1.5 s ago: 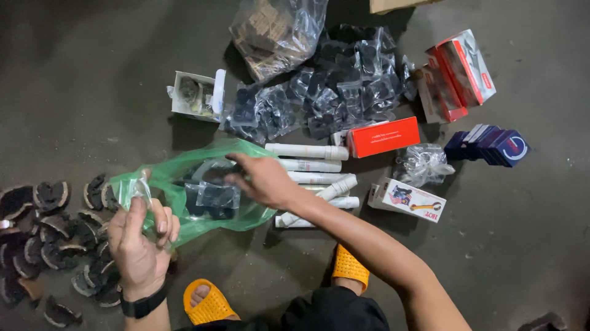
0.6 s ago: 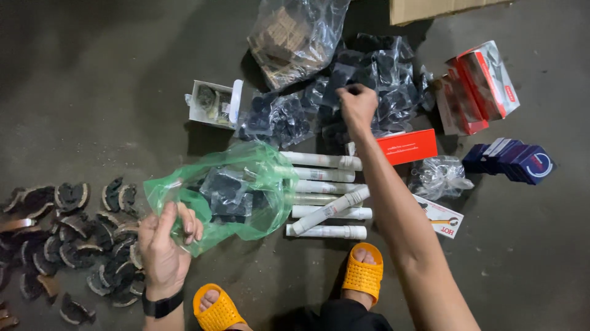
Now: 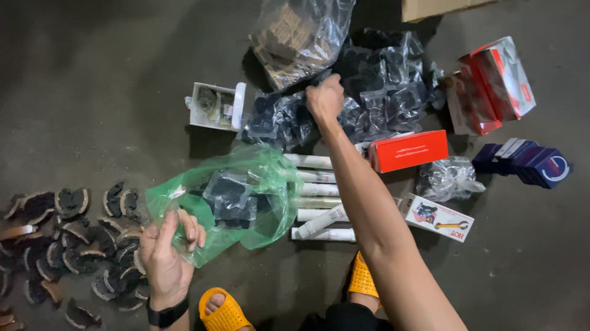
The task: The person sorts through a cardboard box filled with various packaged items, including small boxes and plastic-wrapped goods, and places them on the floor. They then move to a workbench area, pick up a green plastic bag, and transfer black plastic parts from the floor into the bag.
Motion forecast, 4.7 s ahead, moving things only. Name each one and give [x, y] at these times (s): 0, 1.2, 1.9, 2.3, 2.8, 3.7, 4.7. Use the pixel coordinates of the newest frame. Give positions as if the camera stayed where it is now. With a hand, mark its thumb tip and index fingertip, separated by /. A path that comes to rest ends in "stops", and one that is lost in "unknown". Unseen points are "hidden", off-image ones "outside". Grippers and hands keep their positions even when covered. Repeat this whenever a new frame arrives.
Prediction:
green plastic bag: [229, 200] [229, 195] [225, 198] [215, 201] [212, 197] [231, 200] [221, 199]
clear packet of black parts: [402, 63] [409, 60] [351, 112] [227, 194] hidden hidden hidden
clear packet of black parts: hidden hidden hidden hidden [413, 54] [424, 48] [406, 90]
left hand: [168, 213]/[185, 234] [166, 204]/[188, 214] [171, 202]/[189, 215] [157, 211]/[177, 216] [157, 208]/[174, 231] [176, 210]/[192, 232] [167, 213]/[188, 210]
right hand: [312, 85]/[328, 83] [400, 70]/[403, 58] [358, 114]/[359, 105] [261, 199]/[261, 180] [406, 50]/[407, 47] [409, 60]/[416, 49] [405, 91]/[421, 82]

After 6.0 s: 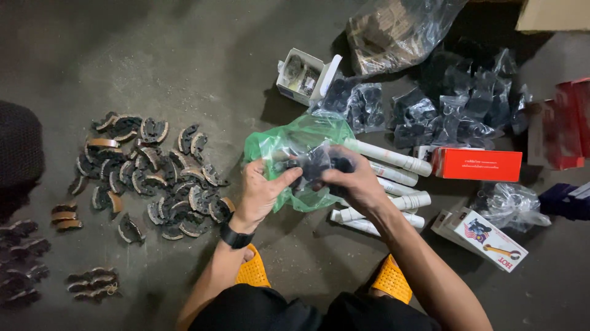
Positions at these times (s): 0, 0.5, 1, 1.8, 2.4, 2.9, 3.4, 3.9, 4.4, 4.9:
green plastic bag: [295, 161] [305, 156] [294, 159] [299, 164] [292, 168] [297, 166] [304, 168] [292, 174] [287, 174] [292, 176]
clear packet of black parts: [323, 164] [298, 151] [297, 157] hidden hidden hidden hidden hidden hidden hidden
small clear plastic packet: hidden hidden [549, 88] [549, 88] [549, 88] [549, 88] [549, 88] [549, 88] [536, 86] [562, 104]
left hand: [297, 171]/[295, 158] [247, 139]/[259, 151] [238, 150]/[247, 156] [256, 160]/[265, 165] [249, 169]/[257, 165] [256, 171]/[256, 174] [275, 166]/[281, 168] [250, 172]/[256, 176] [242, 172]/[249, 176] [253, 173]/[257, 175]
right hand: [326, 168]/[320, 157] [302, 169]/[316, 139] [435, 109]/[435, 102] [413, 113]/[436, 99] [417, 113]/[428, 111] [426, 126]/[427, 123] [420, 118]/[433, 115] [410, 123]/[418, 122] [507, 107]/[516, 102] [512, 138]/[508, 123]

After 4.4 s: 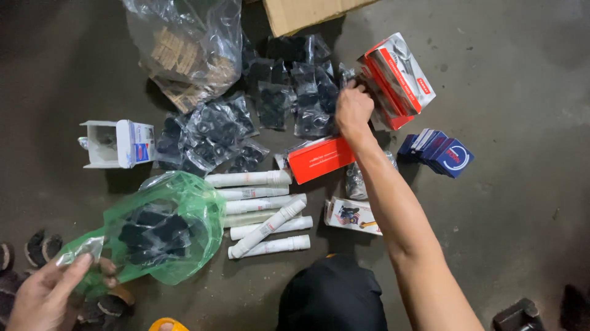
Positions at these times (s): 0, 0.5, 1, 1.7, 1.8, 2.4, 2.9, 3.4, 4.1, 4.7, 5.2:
green plastic bag: [155, 232] [157, 234] [152, 235] [156, 241] [152, 243] [159, 241] [161, 229] [143, 261] [138, 251] [96, 280] [159, 265]
small clear plastic packet: [348, 79] [342, 106] hidden hidden hidden hidden hidden hidden hidden hidden hidden
clear packet of black parts: [313, 121] [313, 121] [306, 127] [299, 112] [276, 117] hidden hidden hidden hidden hidden hidden
clear packet of black parts: hidden hidden hidden hidden hidden [310, 123] [289, 134] hidden hidden hidden hidden
left hand: [84, 258]/[102, 255] [95, 256]/[110, 252] [92, 259]/[109, 254] [93, 265]/[109, 257] [93, 264]/[108, 257] [85, 261]/[102, 255] [86, 233]/[114, 230] [17, 311]/[57, 302] [33, 290]/[61, 290] outside [49, 304]/[72, 327]
right hand: [345, 96]/[350, 89] [341, 132]/[336, 118] [312, 134]/[332, 110] [310, 128]/[302, 116] [289, 134]/[285, 120] [318, 129]/[323, 124] [304, 149]/[308, 136] [272, 118]/[278, 106] [303, 108]/[320, 105] [204, 263]/[206, 258] [322, 115]/[332, 96]

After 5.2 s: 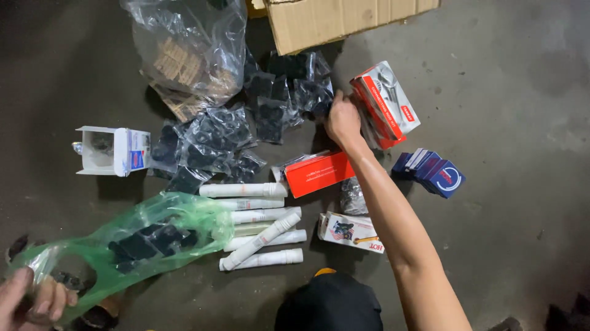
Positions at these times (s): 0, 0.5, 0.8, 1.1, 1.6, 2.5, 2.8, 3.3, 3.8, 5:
green plastic bag: [138, 246] [147, 239] [140, 239] [140, 235] [149, 233] [143, 236] [153, 230] [149, 227] [146, 229] [120, 249]
bunch of clear packets of black parts: [315, 96] [317, 88] [331, 90] [304, 125] [306, 128] [273, 142] [217, 155] [199, 163] stops
clear packets of black parts: hidden hidden hidden hidden hidden hidden [277, 118] [277, 118] [285, 140] [250, 148]
left hand: [16, 275]/[38, 301] [36, 262]/[61, 284] [29, 265]/[56, 283] [34, 260]/[56, 287] [54, 246]/[70, 275] [62, 247]/[73, 271] [68, 235]/[86, 263] [62, 238]/[81, 257] [58, 243]/[80, 265] [22, 263]/[46, 272]
right hand: [323, 115]/[334, 97] [327, 97]/[329, 84] [323, 105]/[329, 97] [311, 137]/[318, 122] [303, 146]/[293, 128] [272, 149]/[279, 134] [233, 160]/[237, 128] [292, 96]/[306, 85] [291, 131]/[293, 119] [256, 154]/[258, 137]

